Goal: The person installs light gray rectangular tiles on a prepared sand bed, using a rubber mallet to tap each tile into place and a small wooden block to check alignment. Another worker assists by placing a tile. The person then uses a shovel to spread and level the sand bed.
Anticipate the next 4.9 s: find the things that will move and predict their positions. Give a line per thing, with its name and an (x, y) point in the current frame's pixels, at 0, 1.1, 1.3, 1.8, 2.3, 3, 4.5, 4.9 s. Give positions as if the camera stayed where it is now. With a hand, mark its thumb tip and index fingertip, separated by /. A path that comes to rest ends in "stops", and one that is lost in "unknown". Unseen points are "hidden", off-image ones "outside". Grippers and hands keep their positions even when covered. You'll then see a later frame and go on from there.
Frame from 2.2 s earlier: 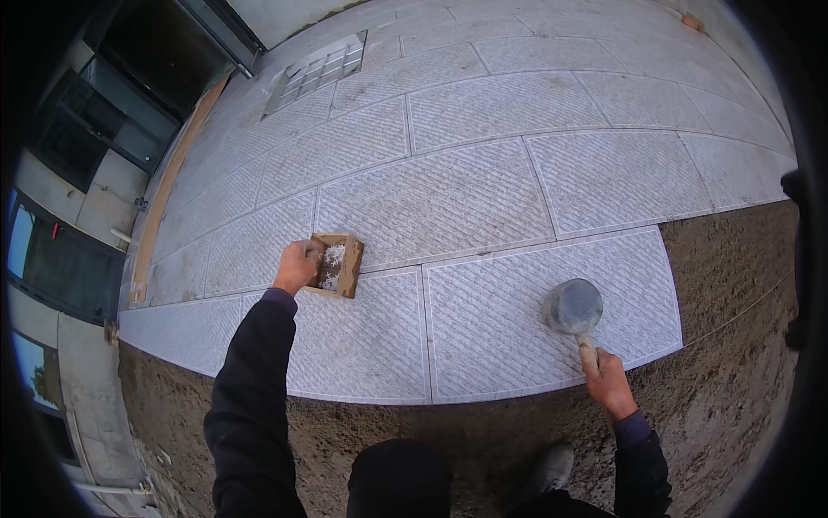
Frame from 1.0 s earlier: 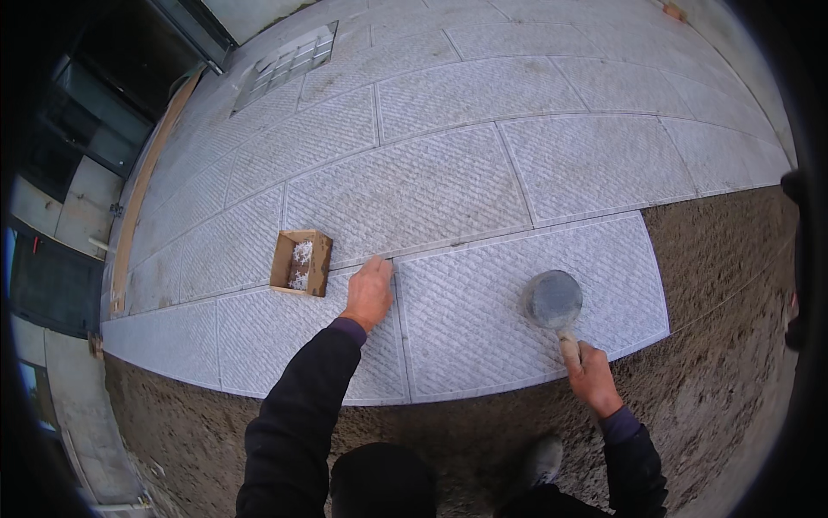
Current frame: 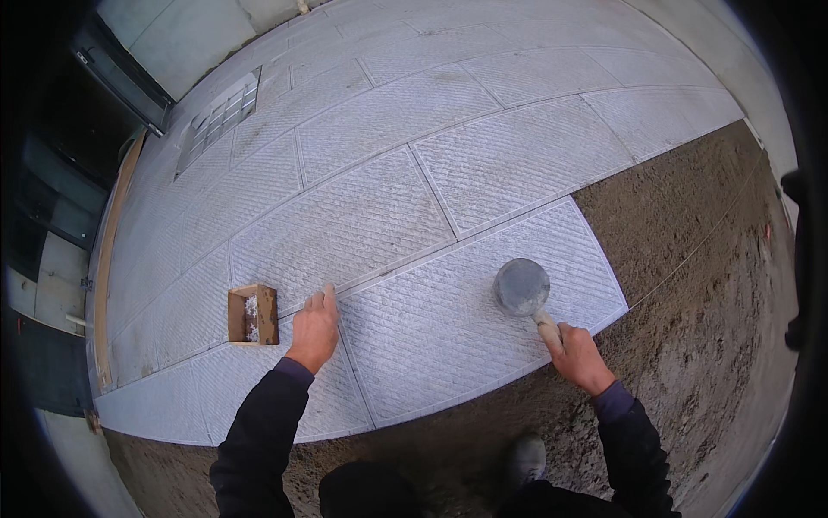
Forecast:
gray rubber mallet with wooden handle: (524, 290) (525, 292) (532, 286) (544, 304) (546, 345) (498, 350) (468, 345) (462, 349)
left hand: (339, 312)/(335, 298) (362, 360)/(362, 360) (354, 408)/(353, 406) (365, 419)/(363, 416) (371, 427)/(370, 411) (400, 369)/(400, 334) stops
right hand: (540, 335)/(558, 343) (542, 331)/(554, 344) (549, 324)/(559, 341) (560, 341)/(570, 358) (559, 384)/(569, 396) (515, 390)/(528, 403) (487, 383)/(505, 390) (483, 387)/(503, 392)

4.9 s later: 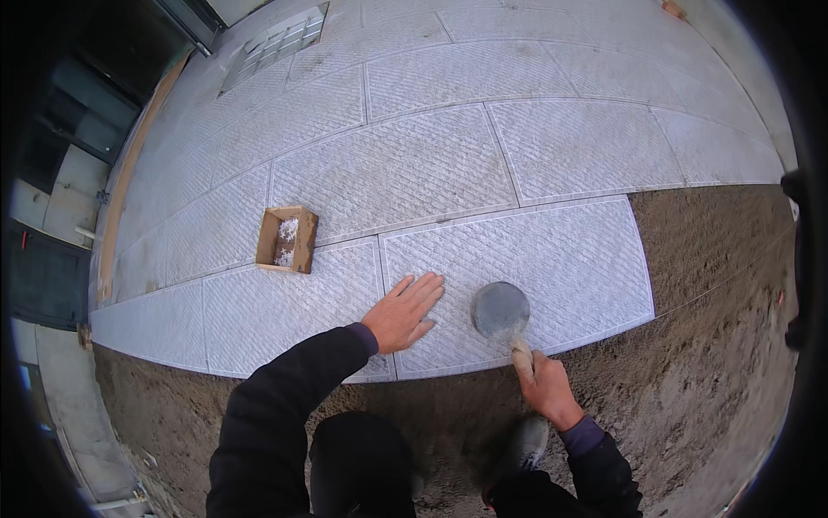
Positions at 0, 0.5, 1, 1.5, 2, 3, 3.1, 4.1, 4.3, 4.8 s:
gray rubber mallet with wooden handle: (502, 315) (496, 284) (542, 329) (589, 389) (586, 381) (503, 353) (520, 357) (679, 372) (706, 347) (706, 347)
left hand: (431, 324)/(439, 288) (439, 265)/(427, 229) (441, 263)/(428, 228) (569, 237)/(563, 199) (565, 241)/(563, 204) (396, 352)/(398, 299) (397, 352)/(397, 300) (583, 246)/(584, 209) (634, 263)/(636, 239) (414, 279)/(400, 257)
right hand: (516, 357)/(529, 367) (515, 334)/(528, 347) (535, 375)/(540, 387) (571, 431)/(572, 439) (570, 421)/(574, 431) (510, 400)/(522, 413) (516, 410)/(528, 420) (659, 400)/(660, 412) (693, 327)/(683, 322) (635, 236)/(629, 239)

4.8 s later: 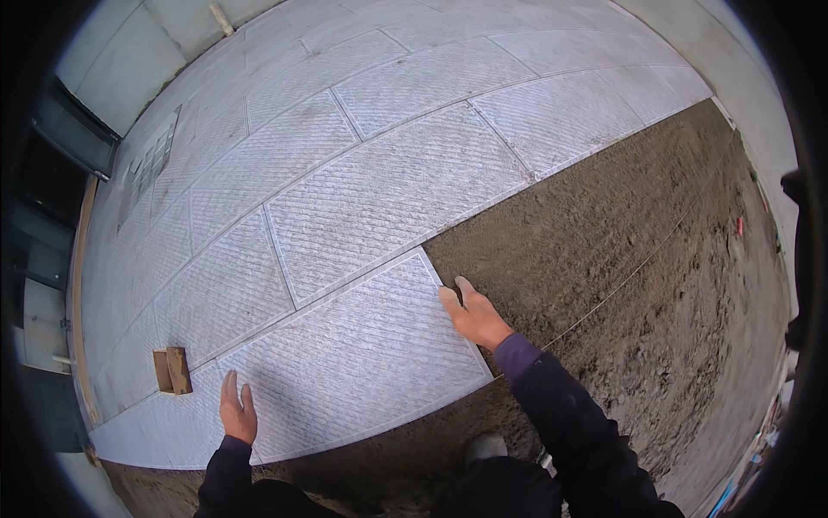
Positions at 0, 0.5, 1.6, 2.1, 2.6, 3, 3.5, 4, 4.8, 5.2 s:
gray rubber mallet with wooden handle: (546, 460) (546, 460) (546, 460) (546, 460) (546, 460) (546, 460) (546, 460) (546, 460) (546, 460) (562, 404)
left hand: (244, 389)/(231, 373) (228, 431)/(224, 433) (227, 439)/(223, 439) (226, 427)/(231, 438) (236, 442)/(224, 435) (228, 430)/(223, 429) (243, 440)/(226, 425) (228, 443)/(231, 442) (402, 306)/(373, 271) (445, 339)/(426, 299)
right hand: (444, 291)/(463, 281) (434, 269)/(439, 281) (415, 268)/(449, 260) (492, 319)/(510, 309) (483, 303)/(493, 305) (455, 303)/(472, 310) (455, 244)/(468, 228) (438, 244)/(458, 247) (622, 403)/(623, 400) (552, 464)/(563, 461)

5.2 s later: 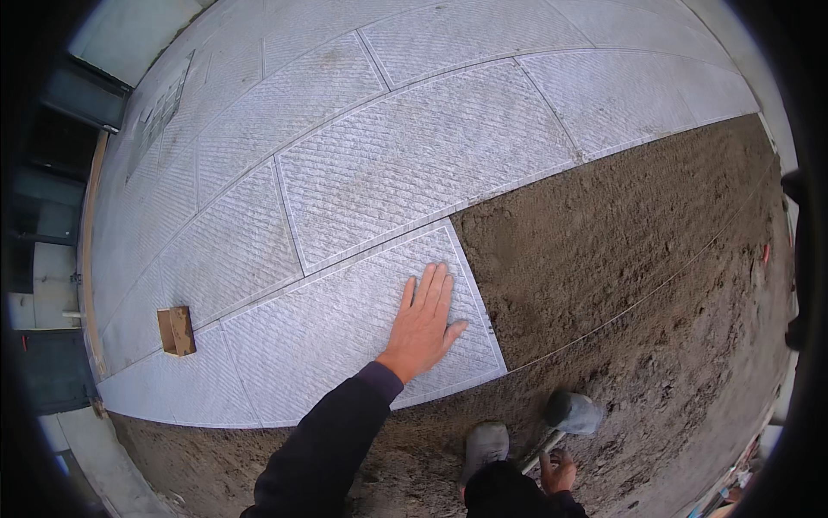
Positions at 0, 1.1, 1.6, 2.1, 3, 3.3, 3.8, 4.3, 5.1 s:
gray rubber mallet with wooden handle: (571, 416) (420, 482) (345, 471) (298, 373) (343, 452) (353, 445) (436, 448) (566, 451) (563, 474)
left hand: (462, 322)/(447, 276) (332, 425)/(301, 401) (276, 370)/(248, 353) (266, 359)/(239, 340) (240, 321)/(242, 305) (241, 327)/(242, 309) (237, 321)/(237, 303) (279, 377)/(281, 357) (470, 422)/(442, 399)
right hand: (545, 454)/(555, 452) (517, 460)/(533, 460) (459, 441)/(475, 440) (374, 368)/(390, 383) (446, 432)/(459, 443) (445, 432)/(460, 446) (478, 454)/(486, 449) (563, 461)/(577, 464) (471, 417)/(479, 380)

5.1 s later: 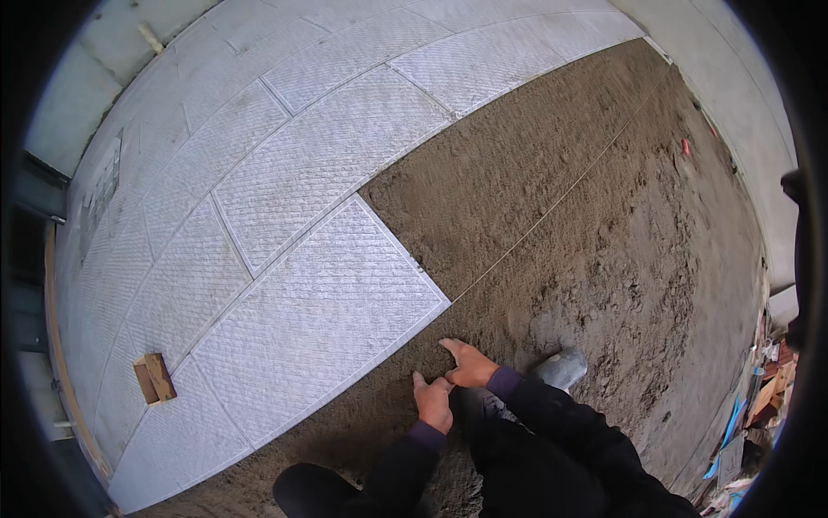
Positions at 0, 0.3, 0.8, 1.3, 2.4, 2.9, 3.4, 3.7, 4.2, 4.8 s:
left hand: (447, 379)/(415, 372) (475, 320)/(456, 293) (420, 272)/(390, 243) (406, 355)/(384, 319) (461, 281)/(448, 256) (392, 395)/(373, 371) (367, 403)/(351, 384) (372, 403)/(362, 385) (416, 446)/(399, 410) (370, 436)/(368, 419)
right hand: (447, 376)/(440, 339) (475, 312)/(462, 272) (437, 197)/(434, 167) (435, 277)/(434, 260) (463, 271)/(451, 247) (422, 210)/(414, 185) (372, 204)/(363, 192) (369, 197)/(373, 175) (569, 306)/(575, 286) (369, 163)/(370, 172)

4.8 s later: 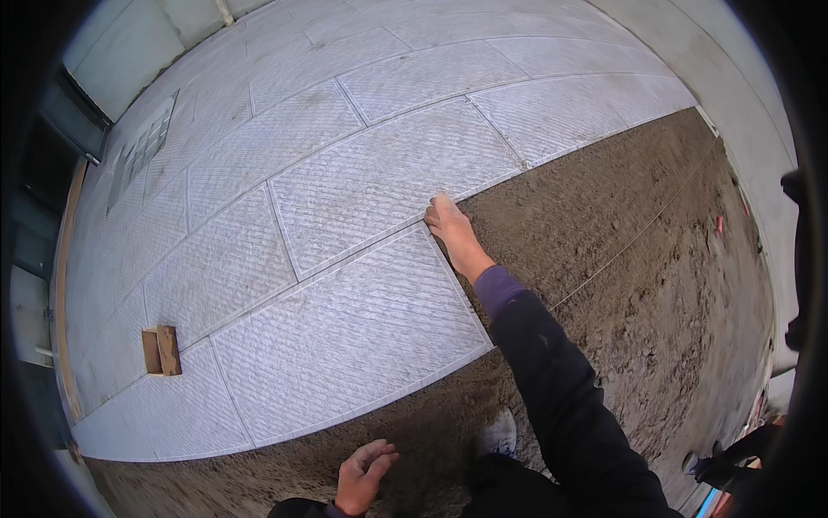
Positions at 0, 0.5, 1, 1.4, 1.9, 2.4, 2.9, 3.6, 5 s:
small cardboard box of white tile spacers: (160, 351) (160, 351) (160, 351) (160, 351) (160, 351) (160, 351) (160, 351) (167, 344) (216, 313)
left hand: (386, 459)/(385, 441) (395, 454)/(397, 440) (401, 461)/(405, 447) (404, 461)/(407, 448) (384, 453)/(386, 438) (279, 412)/(309, 383) (369, 481)/(355, 452) (193, 364)/(186, 361) (420, 484)/(414, 457)
right hand: (442, 195)/(436, 202) (429, 211)/(435, 215) (476, 284)/(471, 281) (506, 270)/(482, 268) (495, 202)/(489, 206) (402, 457)/(411, 446) (587, 445)/(583, 435) outside (592, 467)/(586, 471)

